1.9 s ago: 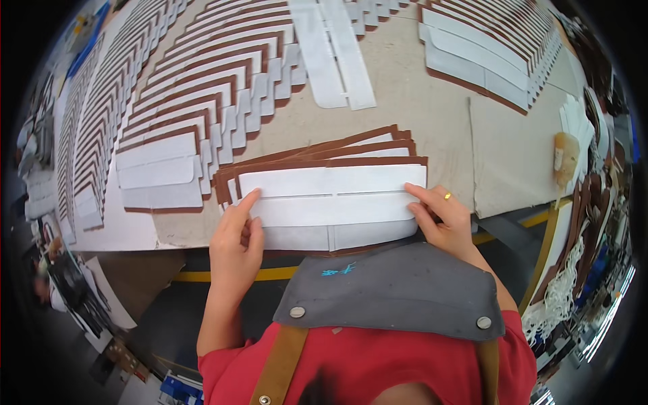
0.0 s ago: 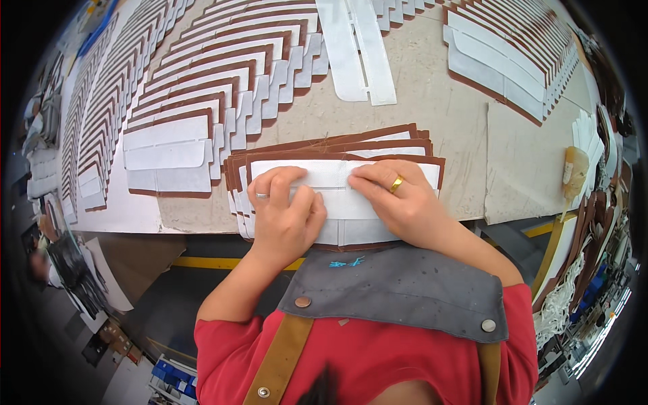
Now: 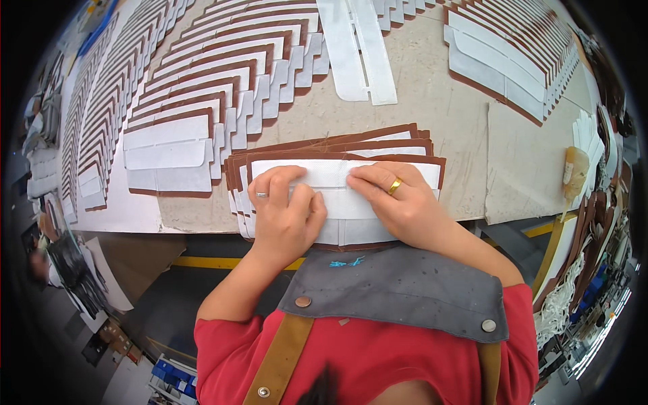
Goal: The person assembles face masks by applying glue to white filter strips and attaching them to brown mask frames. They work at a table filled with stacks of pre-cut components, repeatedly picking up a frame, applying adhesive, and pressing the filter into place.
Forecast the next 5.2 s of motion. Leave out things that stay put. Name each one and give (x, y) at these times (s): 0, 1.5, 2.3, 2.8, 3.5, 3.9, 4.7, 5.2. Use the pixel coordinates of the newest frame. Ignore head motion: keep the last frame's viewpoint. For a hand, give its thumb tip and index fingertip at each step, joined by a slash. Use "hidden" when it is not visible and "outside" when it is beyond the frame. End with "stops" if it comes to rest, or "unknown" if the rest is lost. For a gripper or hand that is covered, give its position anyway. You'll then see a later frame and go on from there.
brown panel with white strip attached: (340, 202) (339, 198) (347, 197) (373, 183) (481, 75) (480, 71) (490, 73) (490, 73)
white slotted strip: (358, 49) (358, 49) (358, 49) (358, 49) (358, 49) (358, 49) (358, 49) (363, 32)
left hand: (315, 198)/(308, 197) (289, 201)/(290, 170) (251, 181)/(229, 145) (268, 162)/(251, 127) (420, 23)/outside (420, 24)/outside (352, 50)/(347, 41) (324, 102)/(335, 98)
right hand: (374, 195)/(354, 182) (446, 148)/(442, 121) (447, 173)/(449, 170) (464, 162)/(462, 153) (535, 79)/(538, 73) (529, 77)/(538, 73) (544, 87)/(546, 82) (523, 88)/(526, 71)

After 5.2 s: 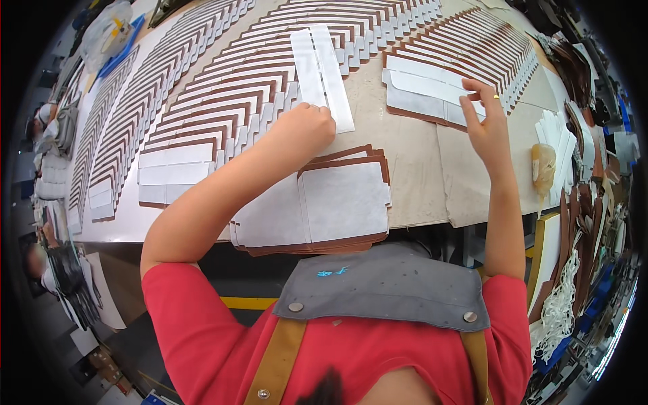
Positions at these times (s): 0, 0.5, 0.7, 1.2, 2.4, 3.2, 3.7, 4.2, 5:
brown panel with white lining: (309, 206) (309, 206) (309, 206) (309, 206) (309, 206) (309, 206) (309, 206) (309, 219) (310, 222)
white slotted strip: (322, 77) (284, 72) (284, 106) (289, 147) (305, 195) stops
left hand: (302, 136)/(310, 132) (243, 106)/(248, 100) (225, 144)/(229, 135) (212, 195)/(204, 191) (247, 227)/(251, 201) (242, 227)/(249, 201) (243, 227)/(248, 202) (291, 221)/(294, 202) (290, 223)/(293, 208)
right hand: (464, 98)/(465, 83) (383, 106)/(389, 83) (371, 97)/(377, 82) (389, 144)/(403, 114) (385, 205)/(375, 188) (384, 206)/(374, 183) (387, 202)/(377, 176) (341, 172)/(339, 160) (335, 179)/(330, 173)

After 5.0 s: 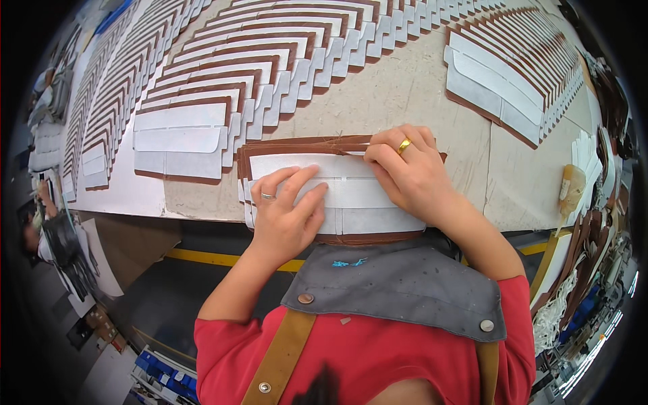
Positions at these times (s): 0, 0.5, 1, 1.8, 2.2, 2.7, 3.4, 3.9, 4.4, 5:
brown panel with white lining: (342, 210) (339, 211) (340, 209) (346, 207) (385, 198) (477, 108) (470, 101) (471, 100) (491, 106) (491, 106)
white slotted strip: (342, 180) (335, 179) (340, 178) (347, 178) (387, 168) (480, 86) (475, 80) (479, 80) (493, 82) (493, 82)
left hand: (315, 204)/(322, 189) (313, 200)/(321, 179) (314, 207)/(316, 171) (265, 172)/(252, 137) (295, 148)/(287, 109) (427, 44)/(427, 17) (421, 40)/(424, 16) (473, 101)/(482, 74) (423, 31)/(426, 21) (401, 89)/(415, 86)
right hand: (379, 164)/(375, 158) (370, 186)/(340, 165) (377, 204)/(367, 164) (445, 166)/(449, 161) (477, 168)/(481, 162) (536, 104)/(540, 102) (530, 103)/(530, 93) (532, 107)/(536, 96) (573, 155)/(576, 147) (568, 174)/(575, 176)

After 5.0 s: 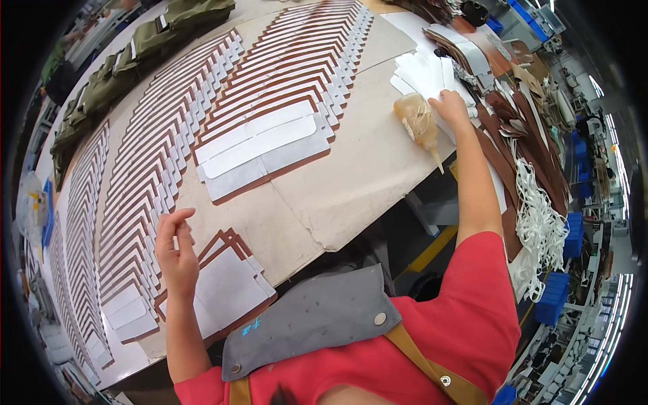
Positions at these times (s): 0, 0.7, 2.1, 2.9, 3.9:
white slotted strip: hidden hidden (100, 307) (133, 254) (120, 255)
white slotted strip: hidden hidden (148, 216) (148, 216) (163, 202)
left hand: (183, 222)/(190, 212) (255, 214)/(255, 194) (124, 263)/(106, 251) (130, 267)/(121, 258) (156, 225)/(138, 213)
right hand: (431, 100)/(440, 94) (440, 121)/(440, 118) (161, 183)/(142, 156) (349, 61)/(351, 54) (456, 75)/(456, 72)

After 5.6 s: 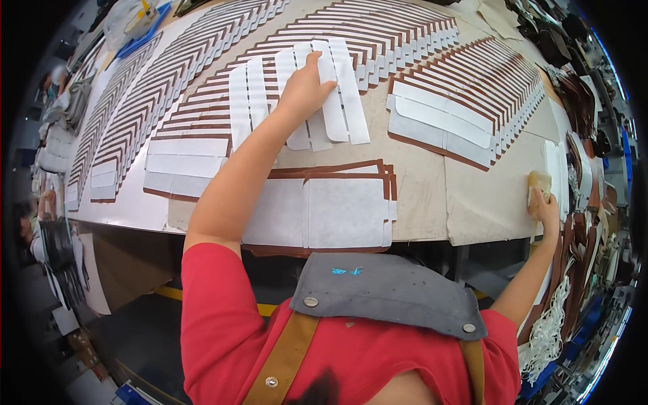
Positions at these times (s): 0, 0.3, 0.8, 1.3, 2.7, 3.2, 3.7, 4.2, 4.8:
white slotted strip: (249, 101) (249, 101) (249, 101) (251, 114) stops
glue squeeze bottle: (538, 192) (540, 186) (527, 108) (365, 15) (275, 44) (282, 91) (284, 21) (284, 33) (282, 102)
left hand: (332, 82)/(317, 52) (342, 79)/(330, 57) (308, 95)/(303, 81) (232, 97)/(233, 91) (240, 109)/(240, 102) stops
right hand: (535, 188)/(539, 196) (542, 181)/(535, 191) (546, 114)/(520, 99) (393, 4)/(370, 16) (276, 29)/(279, 35) (274, 85)/(287, 79) (284, 0)/(287, 7) (284, 17)/(288, 22) (276, 128)/(277, 78)

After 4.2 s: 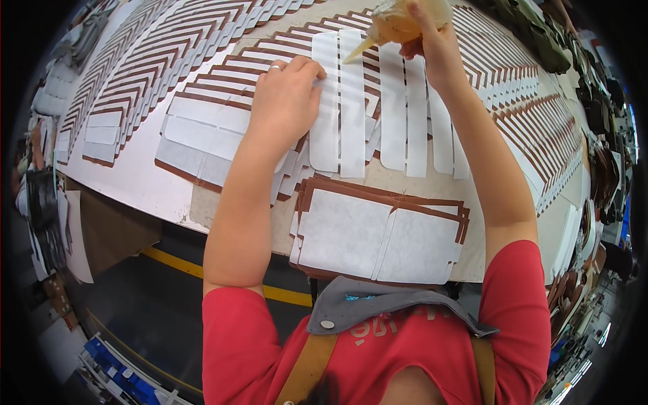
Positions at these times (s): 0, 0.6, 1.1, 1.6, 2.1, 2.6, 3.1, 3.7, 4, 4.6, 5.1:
glue squeeze bottle: (407, 18) (408, 115) (449, 44) (405, 4) (423, 20) (428, 85) (499, 46) (454, 16) (452, 24) (456, 88) (481, 33)
left hand: (313, 87)/(317, 76) (314, 83)/(317, 73) (314, 85)/(317, 75) (312, 87)/(316, 78) (312, 87)/(316, 77) (312, 85)/(314, 76) (313, 88)/(314, 82) (378, 133)/(383, 129) stops
right hand: (413, 0)/(406, 5) (397, 147)/(409, 80) (461, 53)/(448, 35) outside (424, 4)/(424, 5) (432, 79)/(426, 70) (516, 47)/(490, 42) (455, 6)/(450, 9) (456, 14)/(452, 17) (461, 84)/(454, 77) (489, 23)/(482, 24)

